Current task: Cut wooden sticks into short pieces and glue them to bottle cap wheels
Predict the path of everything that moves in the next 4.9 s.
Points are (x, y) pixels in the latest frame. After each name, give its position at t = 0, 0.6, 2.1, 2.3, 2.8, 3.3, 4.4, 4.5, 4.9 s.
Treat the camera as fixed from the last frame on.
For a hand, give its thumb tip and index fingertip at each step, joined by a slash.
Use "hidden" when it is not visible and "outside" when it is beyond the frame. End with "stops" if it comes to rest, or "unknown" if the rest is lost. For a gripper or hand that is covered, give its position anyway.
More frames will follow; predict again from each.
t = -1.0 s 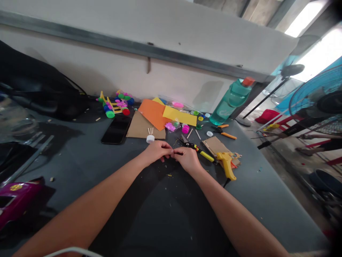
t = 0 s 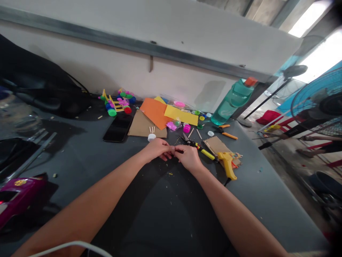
short wooden stick: hidden hidden hidden hidden (177, 149) (185, 150) (182, 150) (182, 150) (182, 145)
left hand: (177, 148)/(172, 152) (175, 144)/(172, 152) (172, 152)/(173, 153) (171, 153)/(173, 153) (174, 153)/(178, 154) (187, 156)/(185, 162) (185, 155)/(181, 161) (185, 154)/(182, 161) (182, 146)/(179, 156)
right hand: (175, 152)/(171, 154) (173, 151)/(171, 153) (174, 151)/(172, 152) (174, 151)/(172, 152) (178, 148)/(177, 150) (184, 150)/(184, 153) (185, 147)/(183, 148) stops

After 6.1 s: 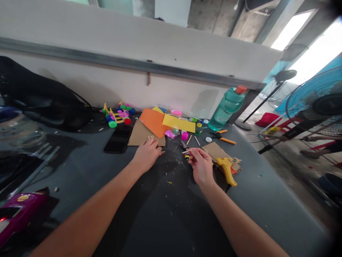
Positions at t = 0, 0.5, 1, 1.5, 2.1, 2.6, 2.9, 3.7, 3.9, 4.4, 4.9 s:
yellow and black snips: (188, 153) (189, 153) (189, 157) (184, 165) (183, 166) (182, 166) (182, 166) (182, 166) (181, 165) (180, 168) (180, 169)
short wooden stick: (185, 152) (174, 153) (173, 151) (169, 150) (169, 150) (168, 151) (168, 151) (169, 151) (168, 150) hidden hidden
left hand: (162, 153)/(161, 153) (174, 156)/(177, 157) (173, 155)/(175, 160) (169, 152)/(171, 153) (169, 152)/(170, 158) (168, 153)/(170, 159) (168, 152)/(169, 160) (169, 152)/(170, 159) (169, 151)/(170, 159) (168, 152)/(168, 160) (167, 152)/(167, 161)
right hand: (192, 149)/(190, 151) (184, 157)/(186, 151) (194, 169)/(199, 154) (188, 178)/(189, 167) (189, 179)/(189, 167) (188, 181)/(189, 166) (188, 181)/(189, 167) (186, 180)/(189, 171) (186, 178)/(188, 167) (185, 183)/(188, 174) (185, 183)/(188, 174)

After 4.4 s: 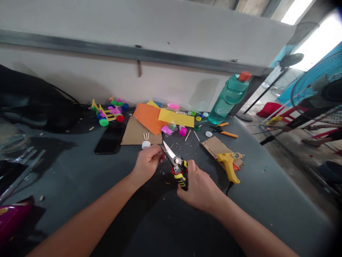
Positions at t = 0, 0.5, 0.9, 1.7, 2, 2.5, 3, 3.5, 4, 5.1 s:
yellow and black snips: (177, 168) (178, 168) (178, 168) (181, 164) (180, 166) (181, 167) (180, 165) (179, 168) (181, 162) (188, 151)
short wooden stick: hidden hidden hidden (165, 148) (163, 149) (165, 150) (163, 147) (164, 148) (165, 148) (181, 166)
left hand: (163, 151)/(164, 160) (163, 151)/(163, 161) (164, 152)/(163, 160) (165, 149)/(168, 153) (164, 150)/(165, 158) (164, 151)/(165, 159) (165, 149)/(167, 153) (163, 150)/(165, 156) (163, 149)/(167, 147) (180, 165)/(181, 169)
right hand: (183, 185)/(187, 174) (183, 185)/(187, 173) (183, 184)/(187, 173) (186, 182)/(190, 172) (187, 184)/(189, 172) (188, 184)/(190, 175) (185, 184)/(188, 175) (185, 186)/(187, 175) (183, 178)/(187, 169) (187, 164)/(184, 167)

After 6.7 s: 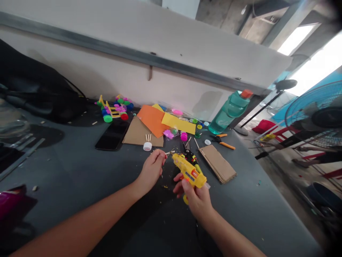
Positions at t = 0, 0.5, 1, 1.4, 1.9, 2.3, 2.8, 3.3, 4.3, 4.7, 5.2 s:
right hand: (183, 179)/(176, 180) (181, 181)/(177, 186) (181, 179)/(177, 185) (182, 178)/(180, 181) (182, 177)/(181, 181) (182, 179)/(180, 183) (180, 181)/(179, 184) (179, 181)/(179, 184) (181, 180)/(181, 183) stops

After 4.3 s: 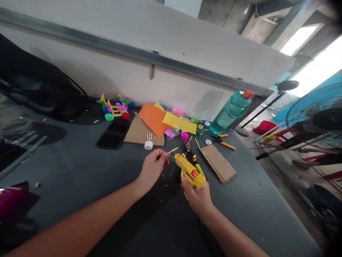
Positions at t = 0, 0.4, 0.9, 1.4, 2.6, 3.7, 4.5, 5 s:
yellow hot glue gun: (190, 171) (193, 170) (193, 170) (189, 173) (190, 171) (196, 168) (308, 159) (220, 166)
short wooden stick: (173, 151) (173, 151) (172, 150) (173, 151) (172, 150) (172, 151) (164, 143) (149, 126)
left hand: (168, 154)/(169, 158) (168, 154)/(169, 158) (168, 153)/(169, 159) (168, 153)/(169, 158) (168, 153)/(169, 158) (169, 153)/(169, 159) (161, 145)/(161, 150) (145, 130)/(146, 135)
right hand: (182, 179)/(182, 182) (184, 176)/(184, 181) (184, 177)/(184, 181) (181, 180)/(181, 182) (183, 178)/(183, 182) (187, 174)/(187, 182) (278, 157)/(270, 158) (217, 165)/(225, 162)

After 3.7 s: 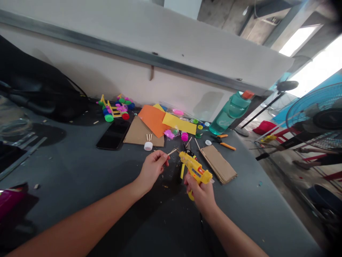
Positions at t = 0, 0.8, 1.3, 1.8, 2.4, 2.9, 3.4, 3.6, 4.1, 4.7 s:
yellow hot glue gun: (196, 168) (308, 159) (220, 167) (223, 171) stops
short wooden stick: (172, 152) (164, 144) (149, 127) (152, 137) (155, 146) (159, 151) (161, 154) (161, 154) (160, 153) (158, 150)
short wooden stick: hidden hidden (154, 154) (156, 152) (164, 151) (160, 157) (161, 156) (161, 156) (160, 154) (159, 152)
left hand: (169, 154)/(168, 160) (161, 146)/(161, 151) (145, 131)/(146, 136) unknown
right hand: (186, 175)/(187, 183) (278, 158)/(270, 159) (217, 166)/(225, 163) (163, 151)/(161, 151) (170, 153)/(171, 153) (165, 155)/(166, 154) (165, 152)/(172, 148) (165, 152)/(172, 149) (165, 152)/(166, 151) (169, 151)/(168, 148)

